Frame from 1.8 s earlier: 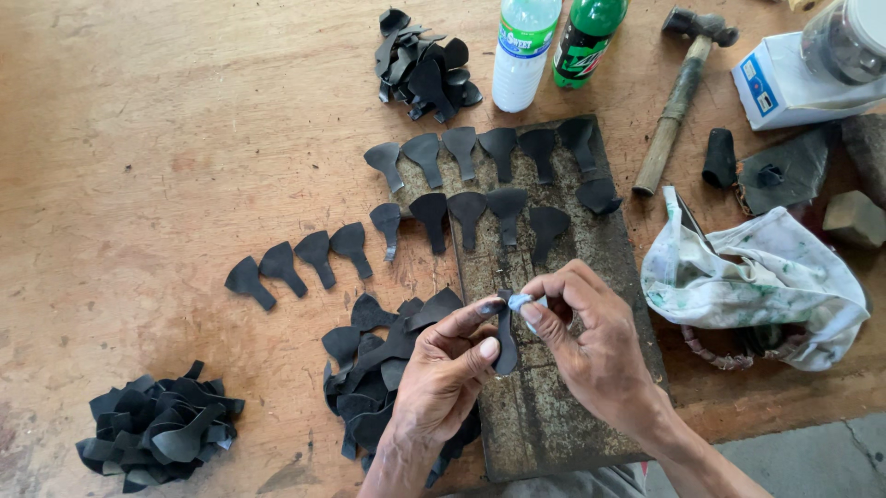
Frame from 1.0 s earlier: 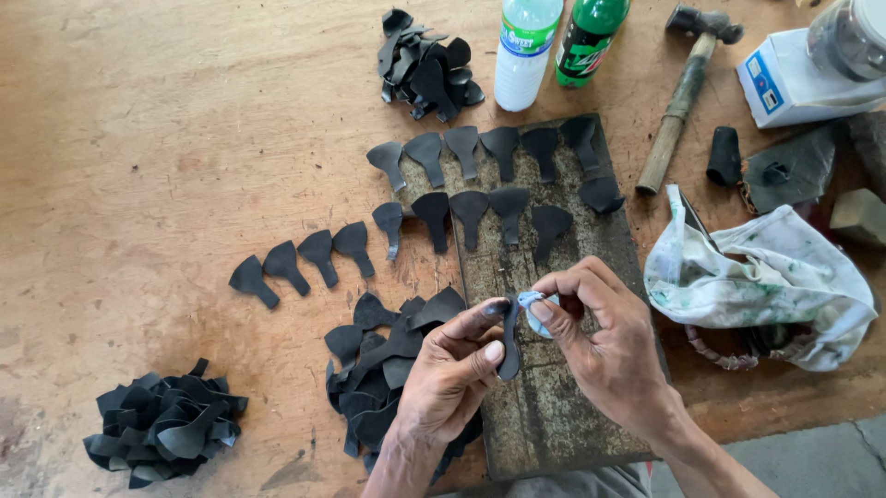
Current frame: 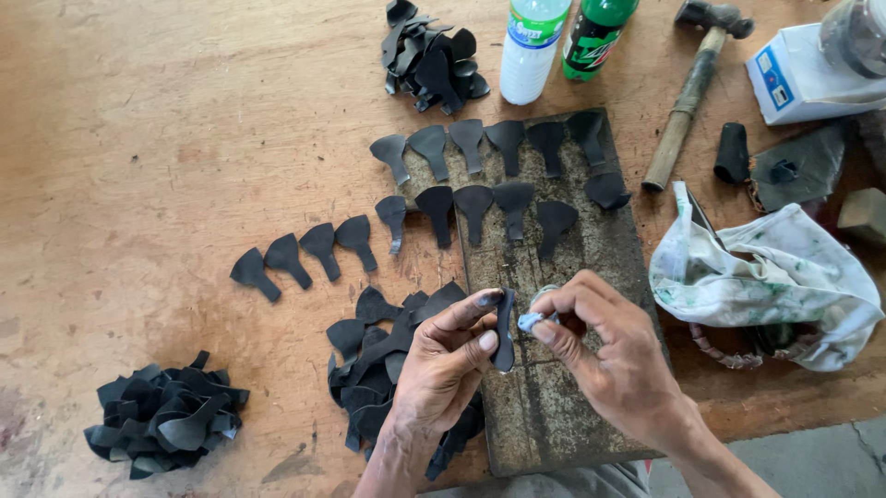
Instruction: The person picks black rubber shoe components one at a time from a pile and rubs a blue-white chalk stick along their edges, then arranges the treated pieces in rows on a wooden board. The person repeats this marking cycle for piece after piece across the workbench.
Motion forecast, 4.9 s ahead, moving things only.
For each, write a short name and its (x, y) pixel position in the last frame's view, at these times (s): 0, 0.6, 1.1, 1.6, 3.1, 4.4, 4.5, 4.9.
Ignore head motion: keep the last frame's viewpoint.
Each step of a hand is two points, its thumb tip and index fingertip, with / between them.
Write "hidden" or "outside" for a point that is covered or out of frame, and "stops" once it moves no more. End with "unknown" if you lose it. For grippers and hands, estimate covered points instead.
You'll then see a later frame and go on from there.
blue-white chalk-like wad: (530, 321) (513, 328) (516, 341) (512, 350) (517, 302) (513, 310) stops
black fan-shaped rubber piece: (504, 332) (499, 325) (497, 323) (486, 313) (487, 326) (489, 331) (484, 324) (482, 317)
left hand: (492, 339)/(495, 297) (485, 331)/(484, 291) (487, 328)/(484, 287) (475, 318)/(464, 277) (486, 328)/(486, 313) (489, 334)/(489, 316) (483, 329)/(483, 310) (479, 321)/(479, 303)
right hand: (530, 336)/(529, 322) (517, 337)/(519, 325) (521, 352)/(525, 338) (517, 355)/(519, 343) (520, 310)/(521, 300) (522, 318)/(524, 305) (519, 322)/(522, 311) (522, 329)/(528, 315)

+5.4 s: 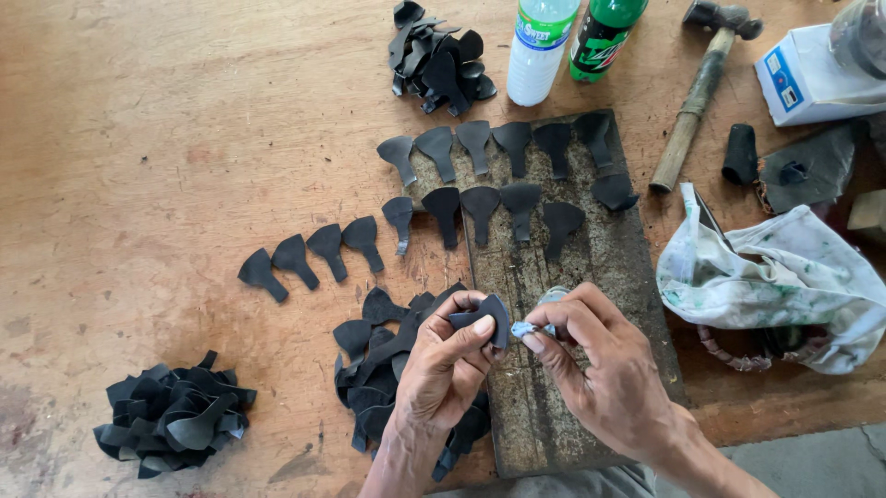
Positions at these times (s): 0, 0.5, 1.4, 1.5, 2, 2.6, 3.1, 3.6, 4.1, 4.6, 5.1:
blue-white chalk-like wad: (523, 329) (562, 312) (535, 304) (533, 299) (534, 312) (526, 317) (528, 314) (513, 332) (512, 323) (505, 358) (513, 338)
black fan-shaped rubber piece: (487, 315) (493, 331) (505, 329) (505, 335) (501, 333) (500, 327) (503, 323) (495, 320) (493, 317) (484, 313) (481, 312)
left hand: (484, 320)/(484, 302) (483, 335)/(475, 314) (492, 323)/(493, 304) (492, 323)/(496, 307) (488, 323)/(491, 306) (485, 318)/(483, 297) (487, 322)/(477, 303) (480, 317)/(473, 302) (478, 318)/(465, 301) (470, 311)/(447, 282) (468, 312)/(447, 285)
right hand: (534, 341)/(539, 325) (576, 311)/(567, 299) (542, 310)/(545, 301) (538, 306)/(541, 298) (534, 322)/(535, 314) (528, 329)/(531, 315) (531, 330)/(536, 314) (519, 341)/(525, 326) (519, 340)/(522, 326) (513, 365)/(513, 354) (517, 355)/(518, 344)

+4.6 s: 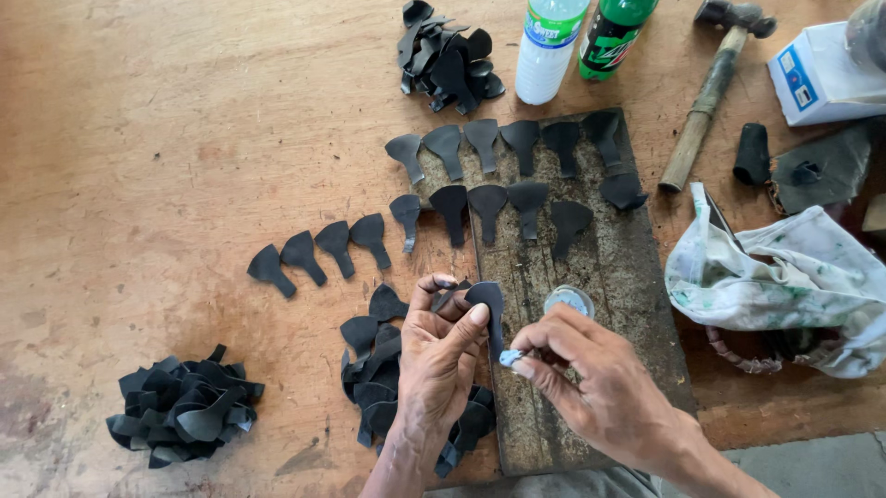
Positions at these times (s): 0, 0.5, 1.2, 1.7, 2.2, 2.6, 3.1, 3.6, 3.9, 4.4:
blue-white chalk-like wad: (511, 357) (519, 336) (504, 377) (512, 343) (526, 340) (574, 311) (570, 314) (576, 309) (554, 301) (536, 284)
black fan-shaped rubber piece: (490, 311) (487, 310) (478, 306) (443, 283) (382, 180) (369, 178) stops
black fan-shaped rubber piece: (452, 298) (452, 298) (452, 298) (452, 298) (452, 298) (452, 298) (459, 298) (460, 306) (491, 318) (513, 319)
left hand: (476, 310)/(454, 280) (474, 311)/(453, 283) (469, 306)/(451, 284) (436, 289)/(416, 264) (378, 174)/(356, 143) (426, 264)/(438, 247) (456, 315)/(469, 297) (454, 317)/(441, 302) (483, 333)/(486, 299) (507, 338)/(507, 288)
right hand: (519, 364)/(519, 352) (523, 353)/(524, 343) (513, 381)/(515, 368) (522, 354)/(523, 333) (533, 347)/(533, 332) (591, 321)/(587, 299) (579, 313)/(572, 303) (580, 310)/(582, 293) (554, 311)/(556, 302) (539, 294)/(542, 280)

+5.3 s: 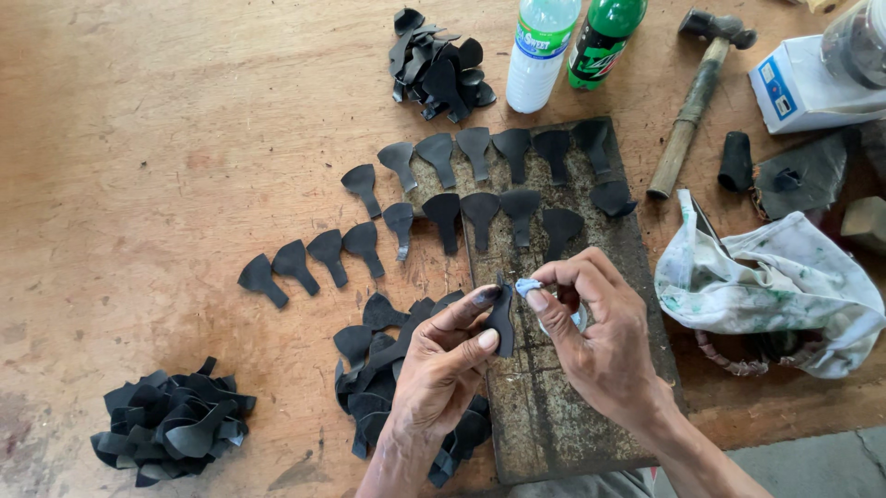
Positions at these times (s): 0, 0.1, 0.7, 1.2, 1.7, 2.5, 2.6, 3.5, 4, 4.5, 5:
blue-white chalk-like wad: (527, 286) (522, 289) (508, 312) (518, 305) (512, 322) (509, 323) (507, 343) (524, 290) (526, 280) (520, 284) (529, 279)
right hand: (530, 298)/(535, 294) (526, 299)/(530, 293) (514, 320)/(517, 309) (521, 317)/(522, 307) (517, 335)/(518, 322) (521, 334)/(523, 321) (514, 353)/(515, 340) (531, 300)/(537, 285) (530, 297)/(535, 280) stops

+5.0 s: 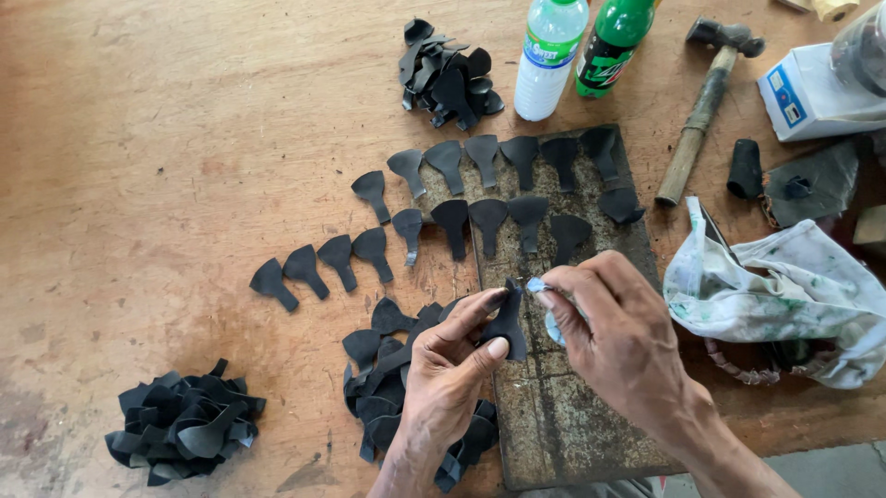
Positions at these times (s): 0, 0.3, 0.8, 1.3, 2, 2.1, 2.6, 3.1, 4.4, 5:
blue-white chalk-like wad: (536, 285) (533, 284) (537, 319) (521, 325) (523, 317) (513, 315) (511, 325) (501, 345) (521, 315) (508, 322)
black fan-shaped rubber piece: (507, 325) (504, 327) (495, 337) (494, 337) (490, 328) (491, 326) (485, 317) (481, 312) (492, 327) (490, 326)
left hand: (503, 346)/(498, 293) (500, 344)/(493, 289) (495, 339)/(482, 312) (495, 338)/(486, 306) (486, 326)/(479, 302) (486, 326)/(480, 302) (482, 320)/(474, 298) (476, 313)/(466, 293) (484, 317)/(482, 304) (481, 316)/(479, 302)
right hand: (538, 301)/(545, 283) (536, 302)/(542, 285) (541, 328)/(542, 319) (527, 336)/(530, 321) (532, 333)/(537, 319) (527, 328)/(532, 314) (516, 340)/(521, 328) (508, 353)/(511, 340) (522, 326)/(530, 315) (511, 332)/(520, 323)

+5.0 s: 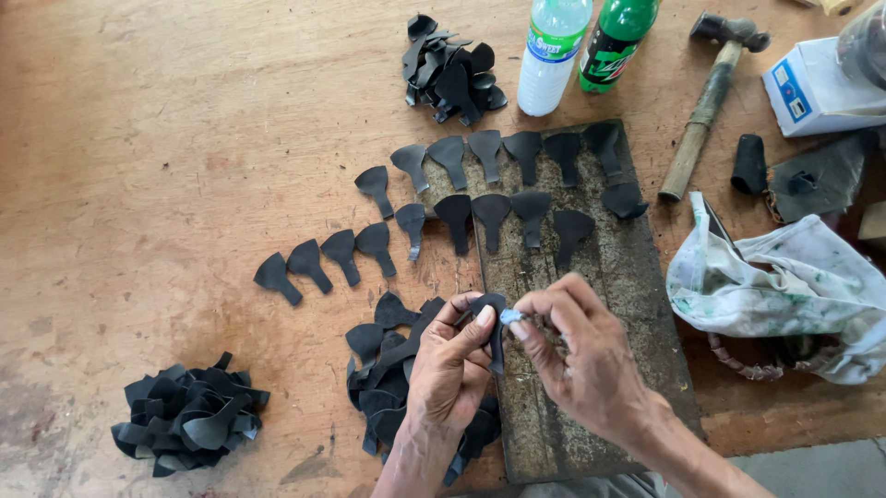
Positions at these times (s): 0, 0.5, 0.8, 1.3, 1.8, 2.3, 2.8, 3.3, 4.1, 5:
blue-white chalk-like wad: (511, 317) (527, 308) (513, 321) (514, 320) (515, 346) (516, 361) (532, 292) (520, 338) (538, 319) (579, 324)
black fan-shaped rubber piece: (493, 321) (501, 316) (500, 314) (501, 312) (499, 310) (490, 306) (498, 312) (409, 259) (344, 194) (344, 194)
black fan-shaped rubber piece: hidden hidden hidden hidden hidden hidden hidden (468, 317) (468, 317) (462, 342)
left hand: (484, 311)/(482, 297) (490, 320)/(491, 294) (492, 329)/(490, 290) (493, 338)/(491, 290) (494, 340)/(490, 289) (485, 332)/(476, 284) (492, 342)/(486, 292) (412, 283)/(401, 244) (382, 231)/(390, 221) (462, 351)/(467, 336)
right hand: (514, 327)/(523, 318) (530, 316)/(540, 307) (519, 324)/(525, 317) (521, 333)/(527, 322) (523, 354)/(532, 344) (523, 373)/(527, 357) (538, 309)/(545, 301) (526, 348)/(527, 333) (542, 332)/(543, 312) (586, 328)/(582, 315)

